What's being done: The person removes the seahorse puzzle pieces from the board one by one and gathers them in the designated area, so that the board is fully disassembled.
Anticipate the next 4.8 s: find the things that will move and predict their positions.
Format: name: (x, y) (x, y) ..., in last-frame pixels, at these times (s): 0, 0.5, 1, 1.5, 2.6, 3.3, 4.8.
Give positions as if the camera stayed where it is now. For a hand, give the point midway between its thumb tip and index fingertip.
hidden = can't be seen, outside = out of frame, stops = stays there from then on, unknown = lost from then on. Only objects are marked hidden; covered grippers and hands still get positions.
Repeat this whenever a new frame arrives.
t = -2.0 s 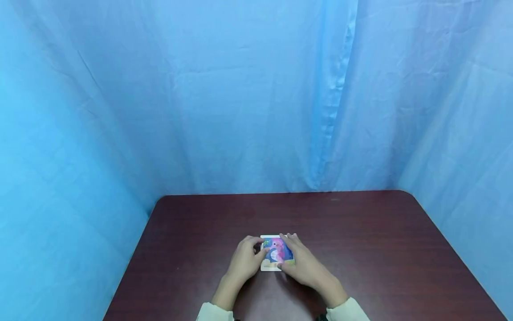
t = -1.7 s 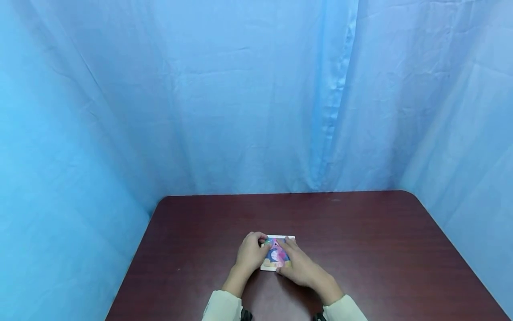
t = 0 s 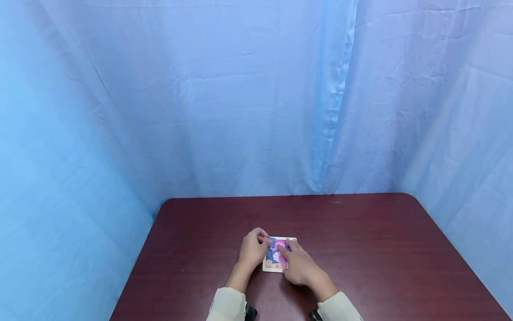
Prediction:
blue-green corner puzzle piece: (270, 243) (247, 243) (233, 241) stops
pink seahorse head puzzle piece: (281, 243) (281, 243) (281, 243) (281, 243) (281, 243) (280, 244) (246, 243)
left hand: (271, 237) (249, 236) (235, 236) (241, 236) (278, 246) (278, 243) (246, 238)

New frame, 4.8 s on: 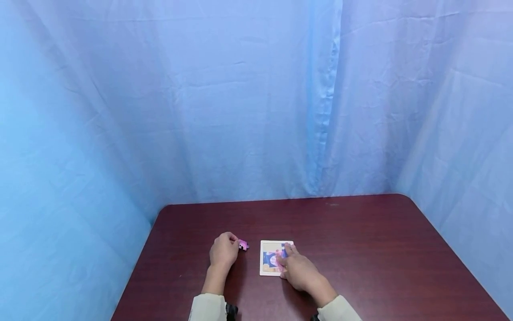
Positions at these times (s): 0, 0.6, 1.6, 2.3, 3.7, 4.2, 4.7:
blue-purple corner puzzle piece: (284, 248) (284, 248) (284, 248) (285, 249) (258, 243) stops
left hand: (242, 240) (251, 241) (282, 251) (284, 248) (260, 243) stops

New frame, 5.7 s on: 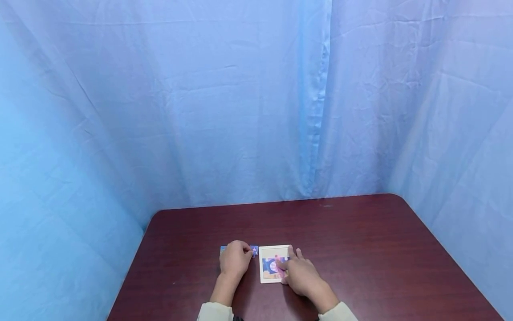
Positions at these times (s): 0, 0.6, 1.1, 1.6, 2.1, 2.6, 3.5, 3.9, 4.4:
blue and white edge puzzle piece: (267, 264) (267, 264) (268, 263) (268, 263) (267, 263) (260, 263) (227, 266) (226, 267) (223, 268)
left hand: (257, 250) (271, 262) (270, 261) (271, 261) (269, 260) (263, 260) (226, 257) (226, 257) (260, 261)

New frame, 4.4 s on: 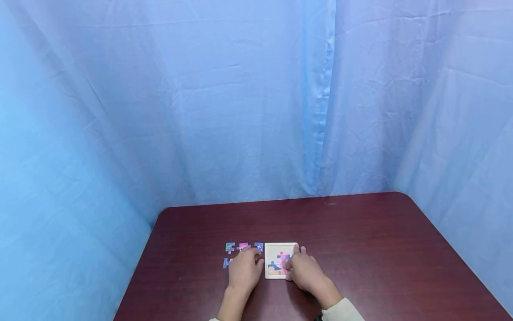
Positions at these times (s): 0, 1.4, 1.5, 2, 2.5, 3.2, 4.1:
pink seahorse body puzzle piece: (282, 259) (281, 259) (281, 259) (280, 255) (258, 255) (244, 262) (241, 263)
left hand: (265, 257) (279, 259) (279, 259) (282, 255) (259, 250) (247, 252) (288, 258)

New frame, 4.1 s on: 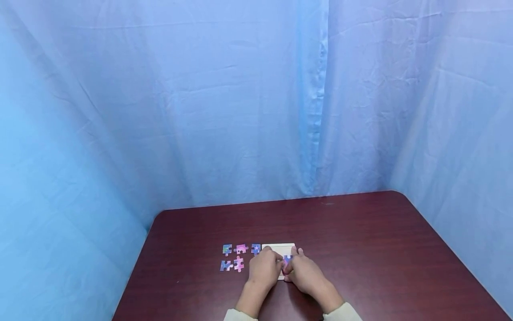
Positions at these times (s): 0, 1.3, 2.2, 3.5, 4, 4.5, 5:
dark blue edge puzzle piece: (287, 259) (286, 256) (254, 260) hidden hidden hidden hidden
left hand: (285, 259) (282, 255) (254, 258) (275, 268) stops

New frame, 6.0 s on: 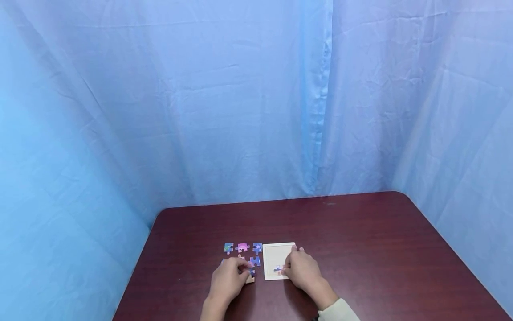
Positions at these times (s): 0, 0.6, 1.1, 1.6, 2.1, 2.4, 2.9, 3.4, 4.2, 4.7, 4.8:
sandy and blue corner puzzle piece: (250, 276) (228, 280) (226, 281) stops
pink seahorse tail puzzle piece: (280, 271) (280, 271) (280, 271) (280, 271) (280, 271) (280, 271) (282, 269) (282, 269) (278, 265) (267, 271) (263, 271)
left hand: (253, 269) (232, 269) (228, 271) (248, 272) (271, 271) (278, 268) (279, 268) (279, 268) (276, 266) (263, 268) (258, 268)

